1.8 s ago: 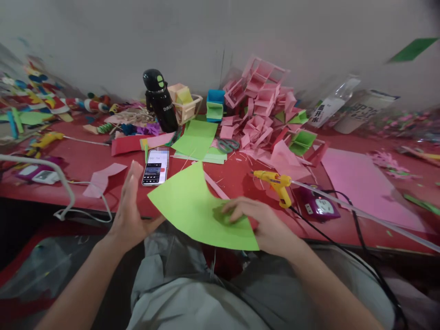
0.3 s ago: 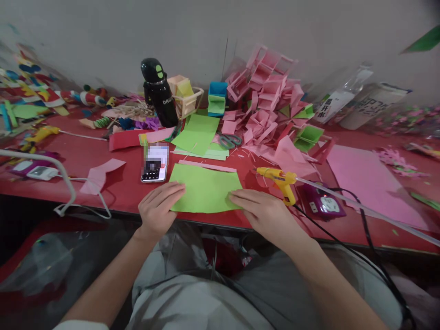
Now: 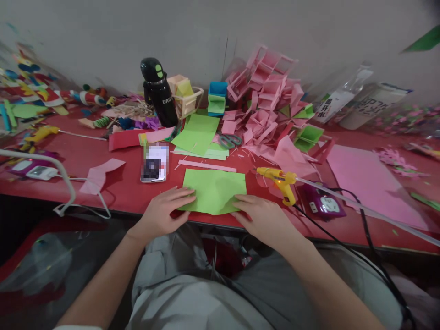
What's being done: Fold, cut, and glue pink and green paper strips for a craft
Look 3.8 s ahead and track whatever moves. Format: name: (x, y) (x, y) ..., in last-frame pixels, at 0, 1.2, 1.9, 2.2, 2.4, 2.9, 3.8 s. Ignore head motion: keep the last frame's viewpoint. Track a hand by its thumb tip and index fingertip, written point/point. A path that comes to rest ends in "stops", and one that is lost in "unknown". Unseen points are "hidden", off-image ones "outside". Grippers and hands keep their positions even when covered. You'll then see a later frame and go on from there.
left hand: (186, 210)/(197, 199) (156, 193)/(153, 175) (159, 194)/(157, 176) (159, 191)/(154, 177) (159, 192)/(155, 176) (158, 192)/(151, 173) (196, 209)/(201, 211)

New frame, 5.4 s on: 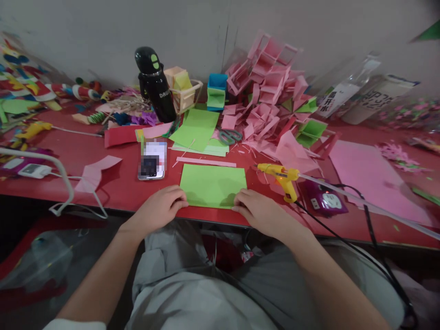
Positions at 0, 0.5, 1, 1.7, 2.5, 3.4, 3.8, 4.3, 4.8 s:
left hand: (185, 201)/(185, 207) (183, 199)/(179, 206) (183, 199)/(176, 204) (191, 217)/(204, 207) (195, 238)/(203, 207) (195, 234)/(202, 207) (202, 236)/(214, 206) (196, 236)/(204, 207) (189, 230)/(195, 204)
right hand: (236, 206)/(239, 211) (239, 204)/(244, 209) (243, 205)/(250, 208) (246, 206)/(243, 205) (217, 231)/(214, 205) (219, 225)/(222, 201) (214, 228)/(213, 203) (229, 227)/(231, 201) (254, 221)/(252, 206)

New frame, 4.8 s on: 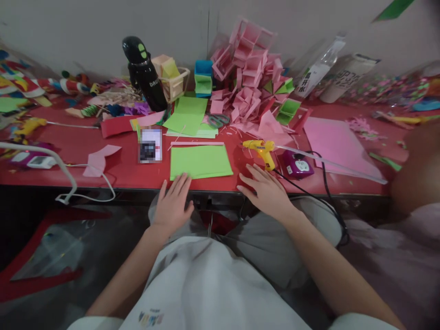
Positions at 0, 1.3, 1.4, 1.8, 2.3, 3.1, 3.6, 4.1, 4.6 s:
light green paper sheet: (200, 161) (207, 169) stops
left hand: (188, 199)/(191, 178) (174, 183)/(187, 183) (178, 181)/(187, 182) (182, 177)/(184, 180) (182, 176)/(184, 179) (183, 187)/(196, 184) (196, 202)/(201, 183) (189, 204)/(198, 181) (188, 196)/(194, 182)
right hand: (241, 187)/(239, 177) (231, 186)/(226, 190) (231, 184)/(228, 188) (230, 182)/(231, 183) (231, 178)/(233, 181) (232, 178)/(236, 178) (205, 199)/(198, 184) (221, 196)/(219, 178) (234, 189)/(231, 181)

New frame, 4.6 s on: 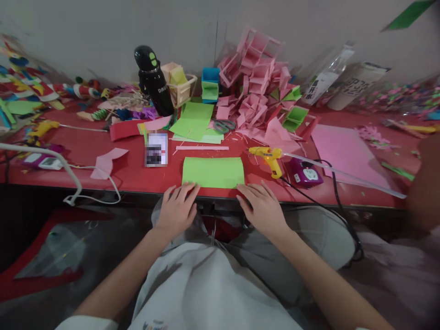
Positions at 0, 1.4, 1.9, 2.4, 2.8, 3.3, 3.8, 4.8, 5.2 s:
left hand: (192, 202)/(199, 187) (186, 187)/(195, 185) (197, 211)/(208, 189) (196, 208)/(204, 185) (199, 208)/(198, 184) (181, 197)/(195, 191) (183, 188)/(191, 189) (194, 208)/(200, 187) (193, 211)/(204, 189)
right hand: (240, 197)/(236, 188) (242, 190)/(240, 188) (209, 211)/(208, 187) (230, 202)/(224, 185) (241, 199)/(237, 186) (242, 199)/(238, 198) (244, 192)/(236, 192) (233, 200)/(228, 187) (212, 212)/(206, 186)

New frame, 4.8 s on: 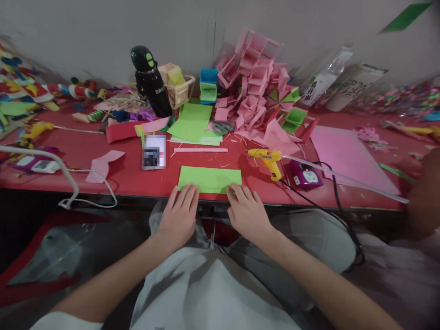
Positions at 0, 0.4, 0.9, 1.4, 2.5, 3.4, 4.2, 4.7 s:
light green paper sheet: (210, 180) (210, 180) (210, 180) (210, 181) (210, 163) (211, 168) stops
left hand: (192, 212)/(198, 191) (191, 215)/(202, 192) (188, 215)/(198, 190) (192, 206)/(198, 192) (186, 168)/(194, 168) (189, 173)/(191, 173) (205, 192)/(206, 178) (202, 193)/(199, 174)
right hand: (232, 204)/(227, 189) (211, 215)/(205, 189) (232, 212)/(224, 190) (241, 206)/(232, 194) (236, 172)/(235, 176) (232, 176)/(233, 176) (213, 192)/(206, 174) (218, 191)/(216, 175)

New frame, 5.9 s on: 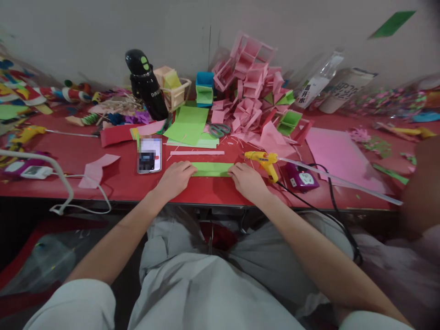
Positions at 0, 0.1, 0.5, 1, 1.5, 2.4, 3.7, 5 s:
left hand: (189, 173)/(195, 174) (189, 173)/(195, 174) (201, 188)/(204, 175) (201, 191)/(202, 175) (187, 183)/(193, 175) (184, 168)/(190, 169) (201, 188)/(204, 171) (184, 169)/(190, 168)
right hand: (231, 173)/(229, 175) (232, 173)/(228, 174) (226, 183)/(214, 174) (213, 192)/(215, 173) (229, 182)/(221, 176) (235, 173)/(224, 170) (217, 187)/(221, 170) (228, 170)/(222, 169)

